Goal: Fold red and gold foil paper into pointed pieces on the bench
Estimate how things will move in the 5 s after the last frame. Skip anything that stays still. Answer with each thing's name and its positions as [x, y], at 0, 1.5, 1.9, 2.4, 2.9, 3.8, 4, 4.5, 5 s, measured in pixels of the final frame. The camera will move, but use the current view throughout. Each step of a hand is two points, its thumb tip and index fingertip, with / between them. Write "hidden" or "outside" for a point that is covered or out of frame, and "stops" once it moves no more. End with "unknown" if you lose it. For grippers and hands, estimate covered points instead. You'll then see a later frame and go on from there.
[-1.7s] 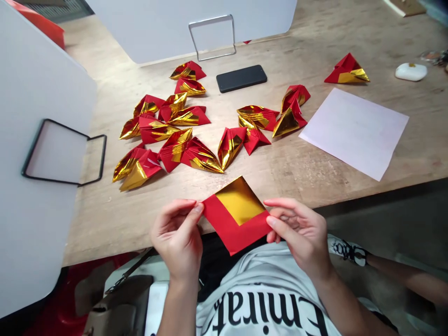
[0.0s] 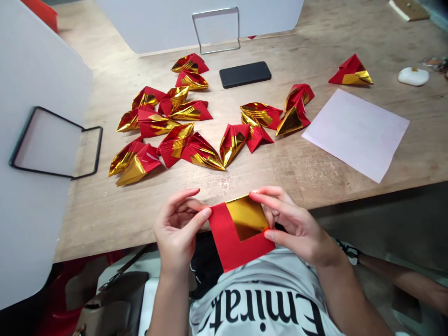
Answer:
red and gold foil paper sheet: [241, 231] [252, 199] [259, 187] [259, 191] [258, 190] [253, 194] stops
left hand: [210, 209]/[196, 191] [213, 203]/[215, 187] [255, 215]/[257, 190] [246, 206]/[253, 187] [245, 205]/[252, 187] [245, 207]/[252, 187] [246, 206]/[251, 182] [247, 206]/[254, 184] [246, 207]/[254, 184]
right hand: [265, 234]/[254, 196] [271, 198]/[277, 174] [287, 177]/[295, 156] [280, 165]/[281, 157] [281, 168]/[282, 156] [273, 202]/[258, 198] [275, 205]/[259, 202] [272, 213]/[258, 205] [270, 215]/[259, 211]

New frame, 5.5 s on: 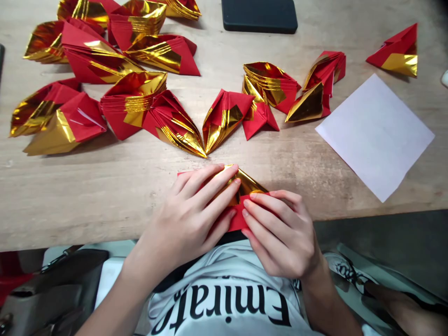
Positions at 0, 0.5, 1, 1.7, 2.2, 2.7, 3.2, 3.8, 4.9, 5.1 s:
red and gold foil paper sheet: [239, 198] [240, 198] [240, 198] [239, 199] [239, 199] [237, 200] [238, 201] [247, 200] [259, 204] [258, 198]
left hand: [228, 210]/[242, 183] [228, 210]/[241, 185] [228, 210]/[240, 184] [226, 209]/[237, 184] [227, 209]/[241, 186] [228, 211]/[240, 186] [227, 210]/[240, 186] [227, 207]/[241, 184] [229, 200]/[239, 194] [225, 198]/[240, 196]
right hand: [252, 230]/[242, 221] [254, 230]/[242, 222] [253, 229]/[244, 222] [254, 227]/[245, 219] [251, 232]/[243, 218] [238, 212]/[239, 192] [247, 211]/[241, 184] [295, 253]/[295, 214] [239, 271]/[226, 254] [240, 252]/[221, 236]

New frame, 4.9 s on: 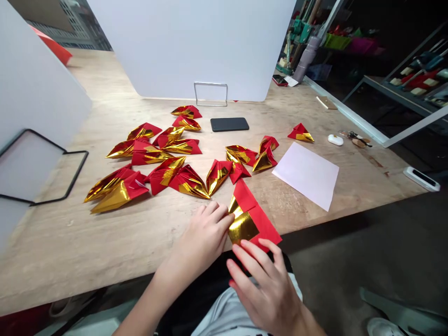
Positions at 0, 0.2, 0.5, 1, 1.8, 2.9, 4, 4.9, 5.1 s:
red and gold foil paper sheet: [249, 222] [248, 219] [245, 218] [245, 210] stops
left hand: [229, 224]/[236, 220] [226, 222]/[236, 220] [225, 221]/[238, 219] [223, 222]/[233, 223] [223, 226]/[231, 225] [227, 217]/[232, 219] [226, 230]/[234, 235] [217, 232]/[230, 229] [215, 233]/[231, 228]
right hand: [244, 276]/[232, 262] [243, 264]/[227, 253] [255, 255]/[243, 249] [260, 211]/[253, 212] [259, 210]/[254, 210] [259, 219]/[256, 214] [260, 215]/[256, 212] [260, 213]/[258, 211] [259, 213]/[260, 210]

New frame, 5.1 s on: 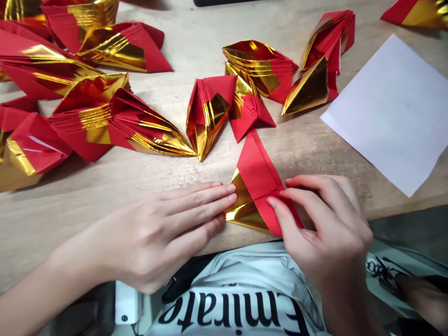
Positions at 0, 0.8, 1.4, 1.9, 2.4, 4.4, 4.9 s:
left hand: [198, 236]/[227, 223] [201, 239]/[223, 230] [195, 238]/[218, 239] [198, 239]/[223, 234] [215, 252]/[215, 243] unknown

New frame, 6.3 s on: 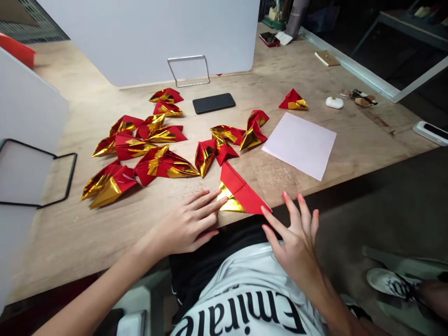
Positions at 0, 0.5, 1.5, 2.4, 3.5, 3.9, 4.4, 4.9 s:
red and gold foil paper sheet: [238, 194] [230, 187] [232, 198] [231, 196] stops
left hand: [216, 228]/[217, 223] [232, 242]/[219, 223] [224, 229]/[230, 221] [224, 217]/[228, 217] [222, 211]/[225, 218] [222, 210]/[225, 218] [218, 214]/[218, 217] [216, 215]/[218, 217]
right hand: [266, 224]/[261, 209] [248, 222]/[247, 203] [250, 220]/[240, 215] [240, 201]/[242, 205] [243, 194]/[241, 195] stops

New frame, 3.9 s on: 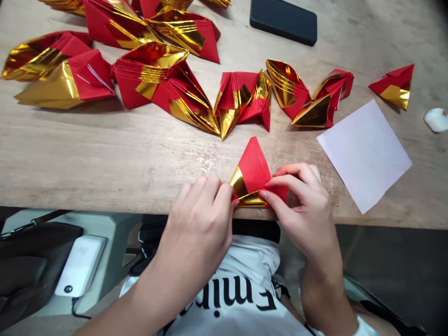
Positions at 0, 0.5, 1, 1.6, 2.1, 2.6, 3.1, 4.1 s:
left hand: [232, 199]/[230, 208] [223, 199]/[221, 202] [221, 201]/[222, 204] [222, 201]/[223, 203] [219, 201]/[221, 204] [228, 221]/[246, 209] [220, 214]/[244, 205] [211, 221]/[235, 209]
right hand: [267, 187]/[265, 189] [267, 189]/[267, 190] [266, 189]/[267, 188] [266, 189]/[268, 189] [269, 189]/[268, 189] [265, 201]/[262, 197] [241, 219]/[244, 204] [230, 208]/[225, 203]

